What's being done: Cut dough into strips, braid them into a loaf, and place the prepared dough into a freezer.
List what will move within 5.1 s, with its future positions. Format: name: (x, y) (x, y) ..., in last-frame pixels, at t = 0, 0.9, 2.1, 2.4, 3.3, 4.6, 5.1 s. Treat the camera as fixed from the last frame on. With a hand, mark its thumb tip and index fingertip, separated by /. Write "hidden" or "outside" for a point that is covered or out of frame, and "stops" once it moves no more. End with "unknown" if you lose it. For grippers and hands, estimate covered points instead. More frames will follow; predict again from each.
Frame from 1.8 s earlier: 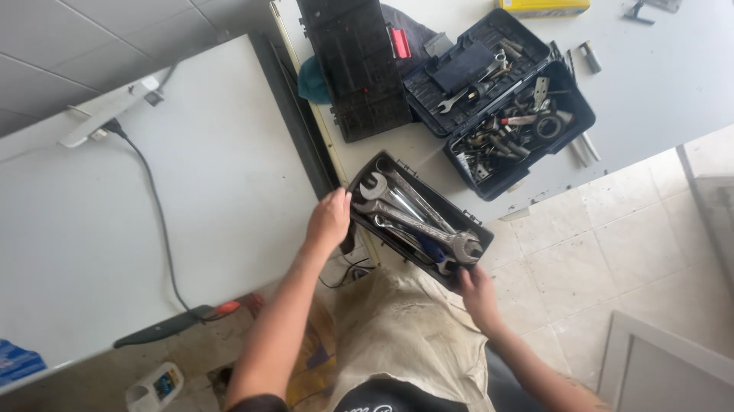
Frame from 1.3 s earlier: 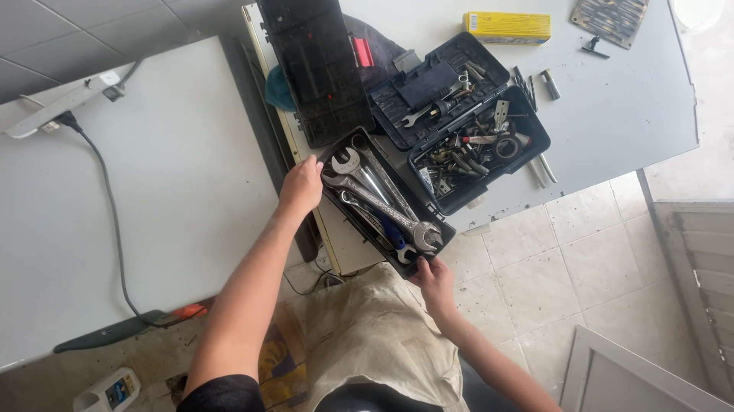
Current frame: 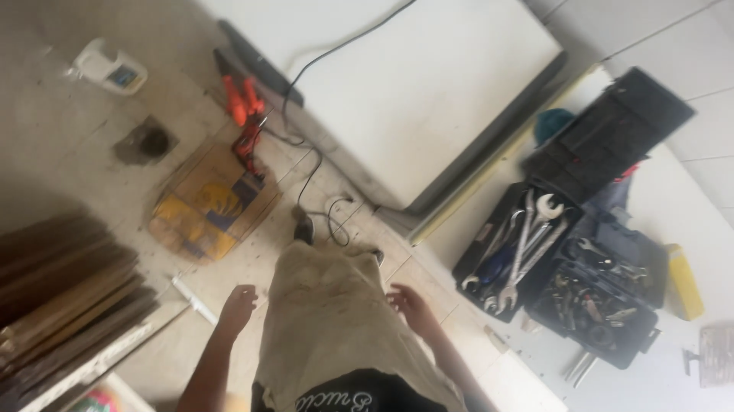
white power strip: hidden hidden outside outside outside outside (549, 1)
black power cord with plug: (315, 61) (315, 61) (372, 80) (406, 56) (428, 52) (413, 60) (302, 112)
left hand: (252, 286)/(258, 286) (169, 253)/(175, 248) (308, 129)/(312, 141) (354, 103)/(360, 107) (377, 95)/(375, 108) (415, 50)/(418, 65) (300, 109)/(304, 136)
right hand: (396, 297)/(391, 285) (341, 259)/(347, 254) outside outside outside outside (556, 28)/(565, 18)

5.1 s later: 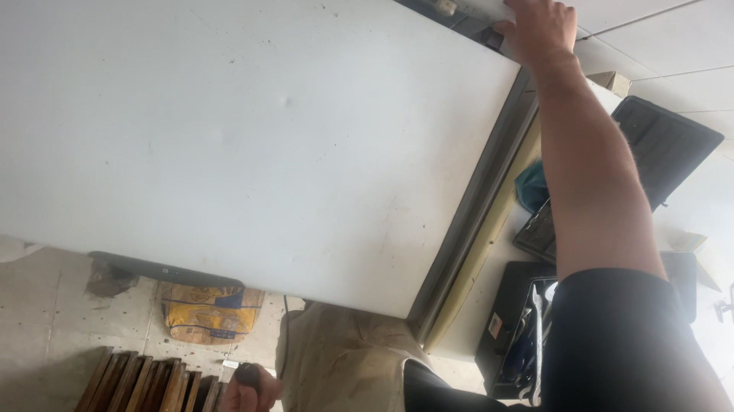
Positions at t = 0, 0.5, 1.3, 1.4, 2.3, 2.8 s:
black power cord with plug: (248, 375) (240, 375) (241, 381) (246, 386) (231, 310) (227, 307)
white chest freezer lid: (252, 149) (252, 149) (252, 149) (252, 149) (252, 149) (292, 171)
left hand: (244, 382)/(266, 394) (238, 379)/(260, 394) (240, 394)/(259, 400) (245, 398)/(265, 405) (213, 341)/(218, 330) (169, 281)/(178, 270)
right hand: (498, 28)/(506, 7) (489, 40)/(497, 9) unknown

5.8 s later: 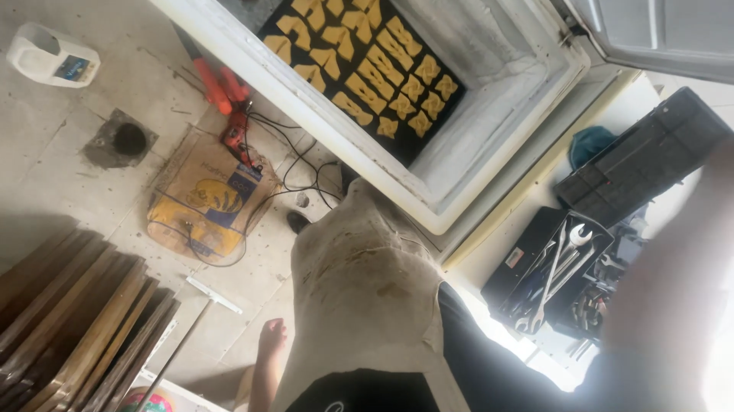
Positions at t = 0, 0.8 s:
white chest freezer lid: (665, 32) outside
left hand: (280, 320)/(283, 320) (303, 358)/(306, 357)
right hand: (691, 136)/(712, 121) (353, 210)/(346, 214)

